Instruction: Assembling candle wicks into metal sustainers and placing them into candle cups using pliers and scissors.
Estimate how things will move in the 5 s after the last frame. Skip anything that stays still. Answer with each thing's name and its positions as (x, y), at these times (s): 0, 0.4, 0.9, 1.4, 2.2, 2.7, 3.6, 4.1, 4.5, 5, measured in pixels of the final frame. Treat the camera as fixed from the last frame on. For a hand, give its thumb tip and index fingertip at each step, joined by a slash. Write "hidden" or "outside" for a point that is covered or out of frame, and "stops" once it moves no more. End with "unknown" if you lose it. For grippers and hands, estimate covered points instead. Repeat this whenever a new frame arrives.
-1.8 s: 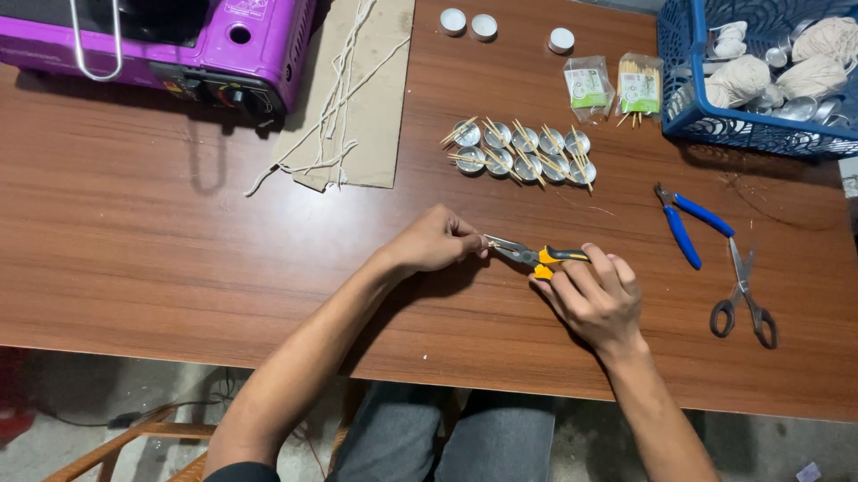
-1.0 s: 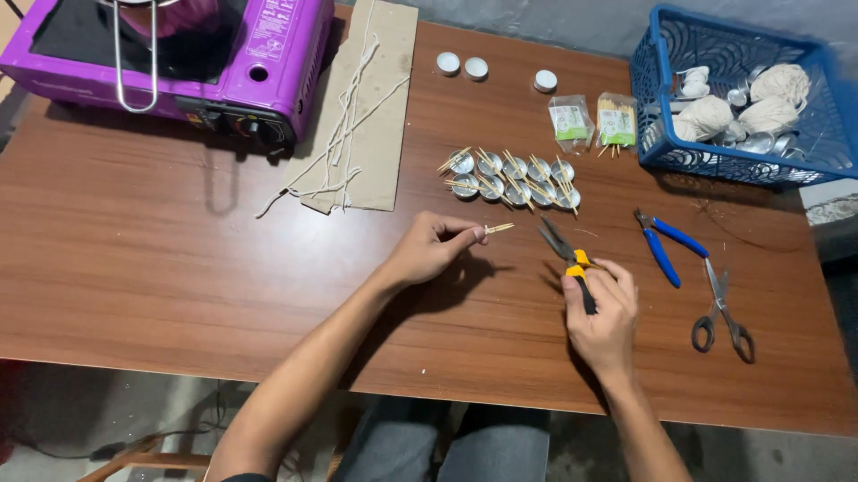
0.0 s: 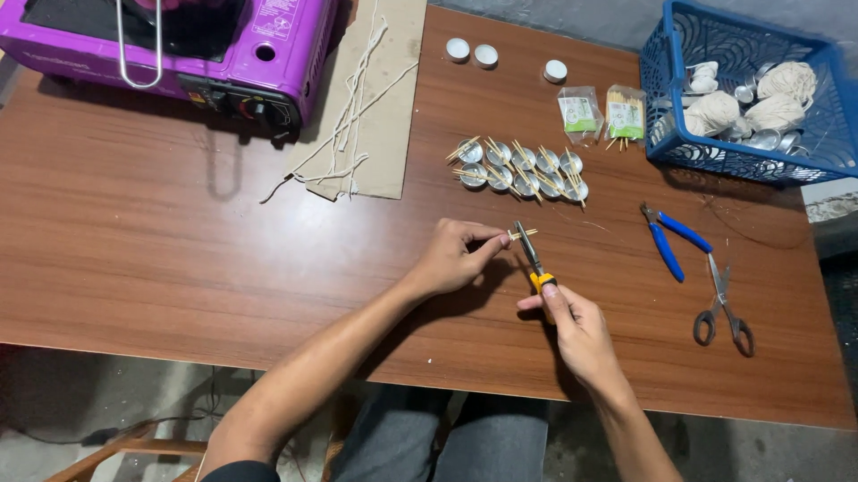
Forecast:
yellow and black needle-nose pliers: (540, 274) (538, 276) (535, 280) (537, 287) (533, 287) (536, 287) (539, 298) (538, 300) (546, 295) (595, 274)
wick clamped between toothpicks: (517, 234) (514, 236) (515, 239) (519, 245) (517, 244) (517, 245) (525, 255) (524, 258) (517, 249) (504, 254)
left hand: (509, 245)/(521, 241) (503, 241)/(516, 235) (505, 244)/(518, 240) (510, 251)/(519, 255) (509, 249)/(517, 257) (508, 252)/(518, 258) (516, 258)/(523, 262) (516, 262)/(523, 264) (507, 253)/(514, 257) (491, 255)/(499, 258)
right hand: (545, 282)/(516, 298) (544, 280)/(520, 302) (543, 288)/(543, 294) (522, 323)/(525, 318) (534, 332)/(513, 309) (525, 319)/(518, 315) (513, 318)/(519, 323) (518, 324)/(520, 325) (539, 327)/(514, 318) (575, 294)/(554, 271)

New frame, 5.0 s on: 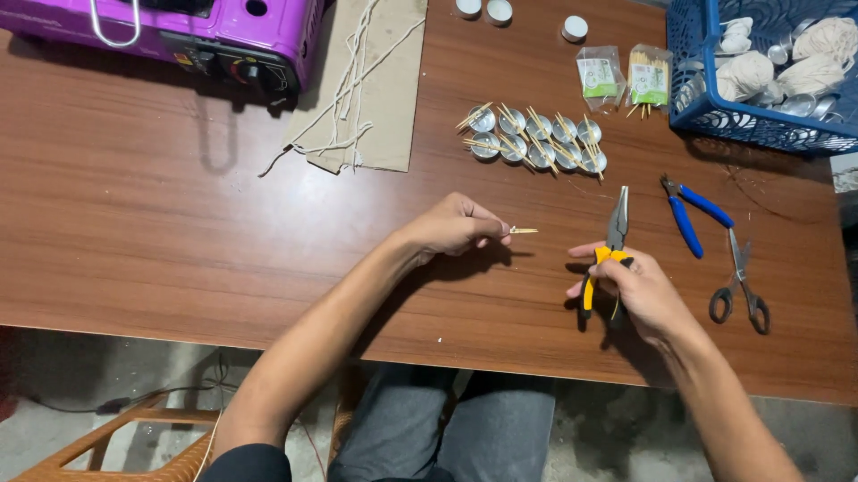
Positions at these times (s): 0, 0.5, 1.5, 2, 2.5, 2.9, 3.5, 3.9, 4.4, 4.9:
yellow and black needle-nose pliers: (613, 252) (599, 255) (617, 238) (654, 241) (638, 271) (684, 249) (720, 291) (796, 273) (778, 298) (747, 257)
wick clamped between toothpicks: (516, 230) (513, 235) (496, 197) (502, 199) (501, 206) (503, 207) stops
left hand: (503, 232)/(511, 235) (501, 235)/(509, 240) (485, 203)/(493, 207) (488, 200)/(490, 208) (491, 201)/(495, 218) (492, 203)/(497, 221) stops
right hand: (590, 273)/(568, 248) (601, 262)/(596, 241) (610, 260)/(630, 230) (643, 263)/(669, 238) (637, 293)/(651, 302) (693, 264)/(673, 262) (740, 280)/(778, 297) (798, 249)/(846, 274) (772, 288)/(824, 312) (761, 259)/(759, 284)

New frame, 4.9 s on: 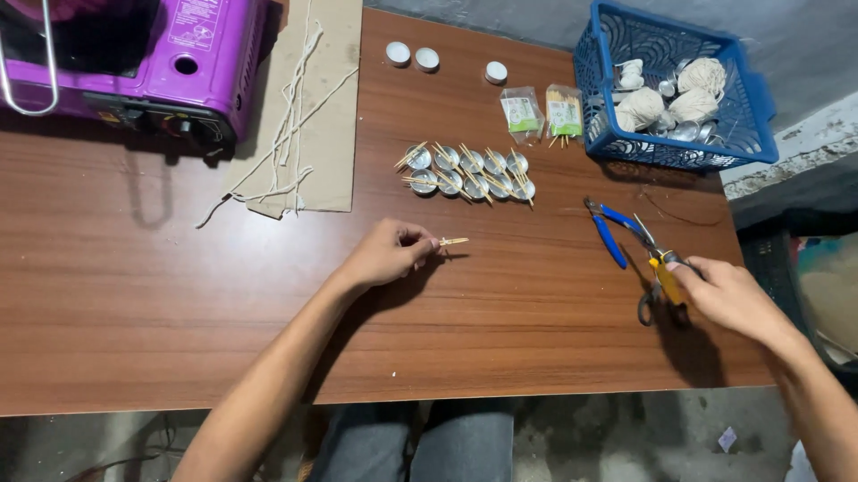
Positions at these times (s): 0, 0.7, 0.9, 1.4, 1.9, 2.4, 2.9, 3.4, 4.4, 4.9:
yellow and black needle-nose pliers: (662, 264) (669, 267) (661, 280) (680, 278) (722, 301) (597, 207) (520, 241) (507, 246) stops
right hand: (673, 265)/(675, 287) (692, 270)/(664, 280) (681, 281)/(656, 287) (681, 282)/(712, 310) (730, 301)/(757, 324) (610, 228)/(582, 218) (514, 255)/(537, 261) (502, 257)/(525, 264) stops

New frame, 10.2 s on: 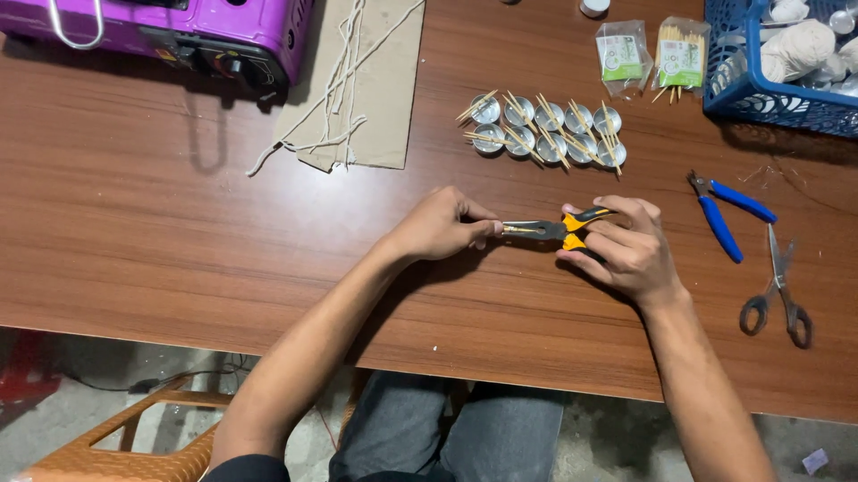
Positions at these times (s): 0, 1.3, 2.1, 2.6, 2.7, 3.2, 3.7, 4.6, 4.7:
yellow and black needle-nose pliers: (567, 232) (565, 232) (565, 231) (567, 230) (576, 226) (712, 170) (737, 175) (729, 177) (727, 180)
wick clamped between toothpicks: (509, 229) (511, 228) (510, 228) (510, 224) (511, 216) stops
left hand: (494, 228)/(507, 224) (496, 227)/(509, 222) (496, 227)/(507, 225) (494, 222)/(506, 220) (494, 218)/(505, 216) (489, 210)/(501, 223) stops
right hand: (559, 249)/(591, 252) (559, 251)/(591, 254) (559, 250)/(591, 253) (560, 248)/(592, 251) (569, 247)/(601, 251) (705, 191)/(702, 207) (727, 185)/(735, 198) (692, 179)/(723, 194) (636, 190)/(652, 197)

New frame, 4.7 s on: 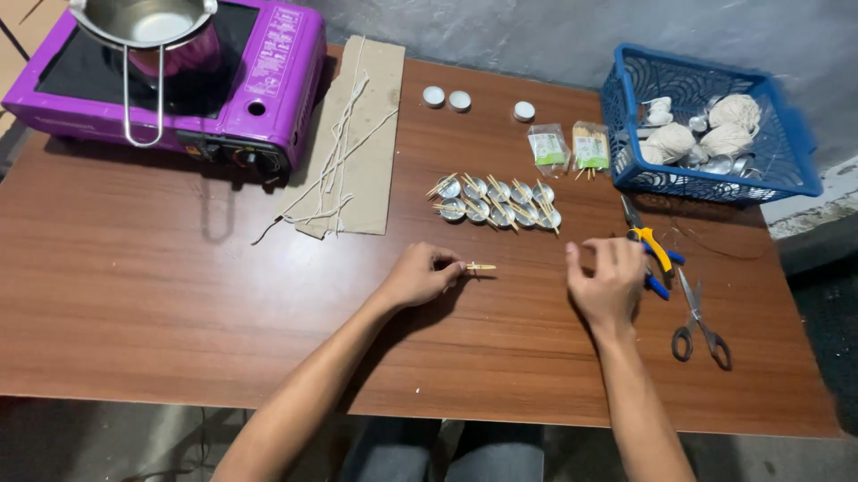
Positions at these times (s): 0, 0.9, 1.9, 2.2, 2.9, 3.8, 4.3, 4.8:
wick clamped between toothpicks: (477, 268) (479, 272) (477, 270) (477, 268) (476, 267) (483, 270) (550, 237) (549, 239)
aluminum tealight cup: hidden hidden (698, 145) (542, 246) (551, 245) stops
right hand: (572, 245)/(584, 249) (734, 151)/(750, 169) (681, 150)/(698, 143) (536, 262)/(552, 221) (552, 259)/(567, 249) (495, 272)/(493, 268) (567, 249)/(567, 247) (567, 253)/(567, 247)

